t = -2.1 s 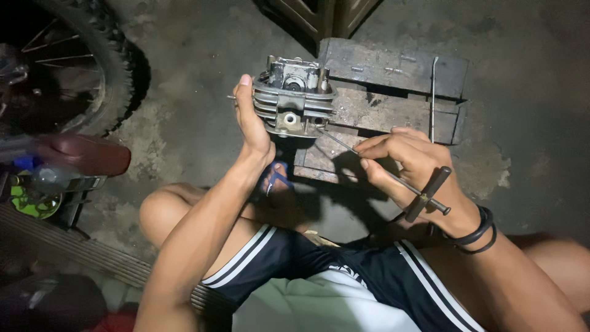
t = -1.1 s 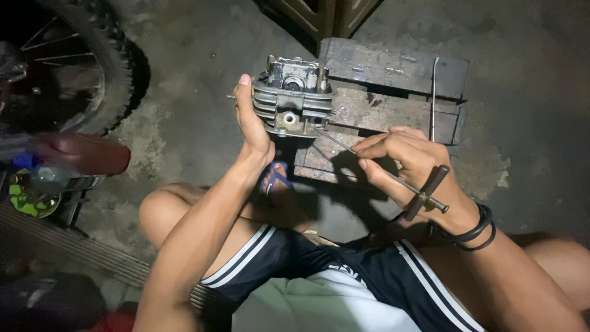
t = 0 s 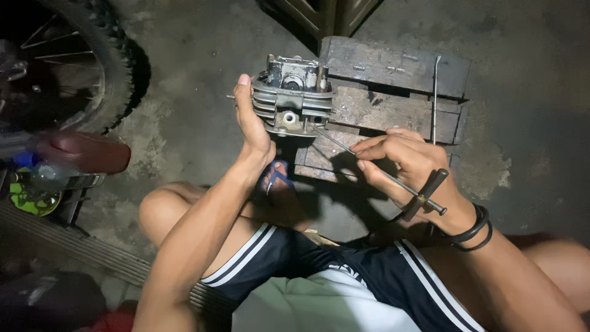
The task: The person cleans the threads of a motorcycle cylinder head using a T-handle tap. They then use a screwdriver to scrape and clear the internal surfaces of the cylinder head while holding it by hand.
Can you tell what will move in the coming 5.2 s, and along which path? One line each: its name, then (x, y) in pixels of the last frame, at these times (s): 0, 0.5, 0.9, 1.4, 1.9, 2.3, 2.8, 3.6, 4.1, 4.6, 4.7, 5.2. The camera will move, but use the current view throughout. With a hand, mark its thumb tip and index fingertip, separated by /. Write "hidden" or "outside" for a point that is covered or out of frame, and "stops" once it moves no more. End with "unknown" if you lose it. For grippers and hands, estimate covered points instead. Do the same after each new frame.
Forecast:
finned metal cylinder head: (292, 97) (292, 97) (291, 98) (295, 86) (308, 69) (319, 66) (328, 65) stops
metal T-handle tool: (384, 172) (379, 175) (391, 172) (395, 167) (397, 154) (401, 150) (400, 144) (408, 140) (410, 135) (409, 136) (412, 136) (396, 137)
left hand: (242, 78)/(259, 81) (242, 79)/(259, 85) (242, 78)/(257, 83) (250, 63)/(262, 67) (270, 34)/(263, 63) (286, 25)/(277, 52) (303, 14)/(290, 42) (301, 16)/(293, 47) (300, 17)/(294, 45) (300, 17)/(294, 48) stops
right hand: (358, 162)/(358, 159) (358, 165)/(357, 163) (364, 160)/(364, 159) (371, 152)/(368, 149) (381, 143)/(381, 141) (385, 137)/(387, 135) (386, 129)/(387, 126) (392, 126)/(396, 127) (396, 122)/(395, 121) (395, 125)/(394, 125) (397, 122)/(397, 122) (383, 117)/(381, 123)

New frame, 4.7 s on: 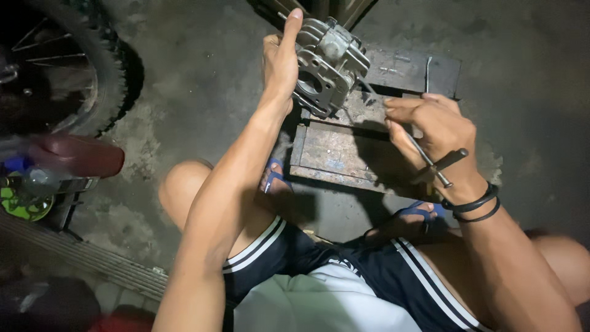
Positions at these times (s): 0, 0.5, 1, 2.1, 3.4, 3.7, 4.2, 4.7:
metal T-handle tool: (406, 134) (390, 135) (402, 129) (395, 132) stops
right hand: (391, 120)/(391, 121) (378, 115)/(375, 121) (382, 112)/(384, 118) (378, 116)/(375, 115) (379, 114)/(374, 113) (380, 114)/(375, 109) (381, 114)/(375, 108) (379, 117)/(376, 117)

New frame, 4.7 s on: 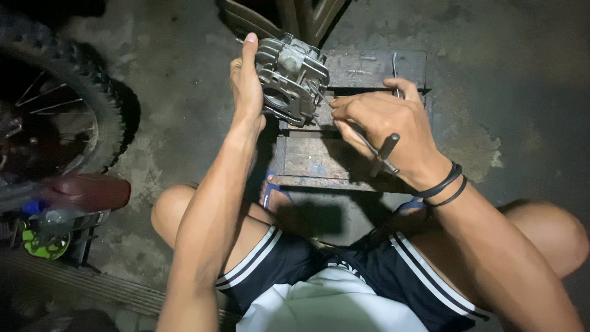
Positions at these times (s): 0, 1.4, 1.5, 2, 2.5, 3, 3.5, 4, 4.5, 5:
metal T-handle tool: (359, 132) (354, 139) (356, 137) (357, 135) (357, 135) (356, 141) (357, 135) (362, 132) (358, 138) (379, 139)
left hand: (251, 39)/(254, 64) (252, 38)/(252, 67) (252, 38)/(254, 65) (252, 40)/(255, 63) (252, 39)/(257, 62) (254, 39)/(255, 65) (252, 38)/(256, 63) (252, 39)/(256, 63) (251, 39)/(254, 66) (252, 46)/(223, 38)
right hand: (341, 119)/(339, 119) (337, 116)/(339, 121) (335, 113)/(340, 117) (341, 111)/(342, 116) (338, 113)/(343, 118) (335, 119)/(339, 122) (338, 116)/(342, 118) (339, 119)/(341, 119) (338, 122)/(341, 121) (355, 126)/(357, 125)

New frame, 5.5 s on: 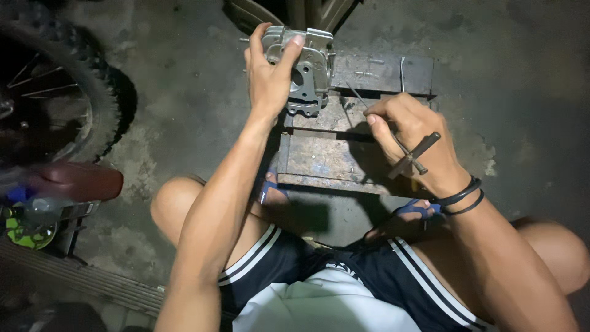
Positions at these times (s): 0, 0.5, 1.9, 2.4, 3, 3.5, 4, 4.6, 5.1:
metal T-handle tool: (387, 128) (381, 125) (384, 112) (392, 102) (391, 102) (396, 99) (390, 104) (380, 116) (379, 111)
left hand: (297, 42)/(270, 24) (283, 43)/(274, 25) stops
right hand: (375, 117)/(373, 117) (364, 112)/(360, 108) (366, 99)/(363, 100) (372, 91)/(365, 97) (370, 91)/(364, 96) (376, 90)/(368, 96) (369, 94)/(363, 96) (363, 102)/(358, 102) (364, 101)/(360, 100)

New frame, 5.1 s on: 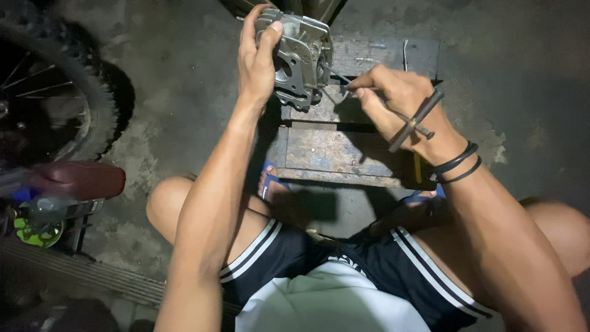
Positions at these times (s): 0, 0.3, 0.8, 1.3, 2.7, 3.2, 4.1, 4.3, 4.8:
finned metal cylinder head: (297, 60) (297, 60) (295, 60) (295, 59) (303, 75) (297, 62) (303, 64) (304, 64) (306, 70)
metal T-handle tool: (379, 101) (382, 103) (390, 91) (393, 84) (402, 134) (382, 119) (390, 109) (389, 112) (390, 122)
left hand: (275, 28)/(272, 9) (275, 28)/(272, 8) (274, 27)/(270, 6) (276, 29)/outside (302, 95)/(286, 45) (299, 69)/(290, 34) (299, 73)/(292, 39) (298, 75)/(292, 39) (303, 87)/(294, 45)
right hand: (363, 90)/(359, 89) (364, 92)/(359, 93) (373, 81)/(361, 85) (376, 76)/(369, 83) (383, 118)/(381, 119) (371, 106)/(363, 104) (375, 100)/(368, 101) (371, 102)/(362, 100) (374, 112)/(362, 111)

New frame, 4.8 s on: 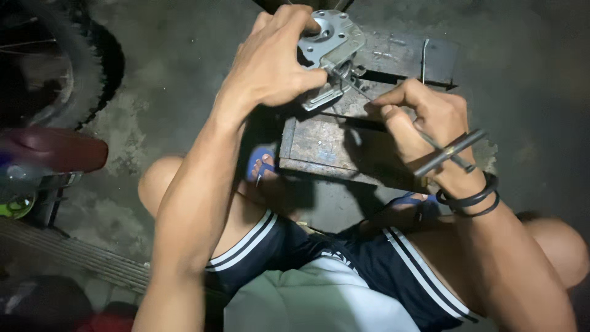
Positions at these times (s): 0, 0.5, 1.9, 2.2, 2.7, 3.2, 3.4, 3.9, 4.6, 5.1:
finned metal cylinder head: (324, 59) (321, 66) (318, 61) (314, 58) (312, 54) stops
metal T-handle tool: (407, 124) (404, 124) (385, 133) (407, 108) (389, 122) (390, 112) (401, 104) (382, 110) (395, 100) (399, 98)
left hand: (319, 78)/(313, 31) (308, 93)/(307, 44) (305, 81)/(305, 37) (303, 70)/(304, 31) (303, 62)/(303, 26) (305, 62)/(303, 27) (305, 63)/(303, 28) (304, 62)/(306, 28) (307, 66)/(308, 31) (305, 61)/(307, 27)
right hand: (392, 112)/(379, 109) (389, 111)/(379, 113) (379, 121)/(370, 125) (393, 90)/(381, 92) (379, 103)/(368, 100) (380, 96)/(367, 95) (386, 88)/(375, 87) (377, 93)/(364, 92) (379, 84)/(364, 89) (391, 85)/(371, 84)

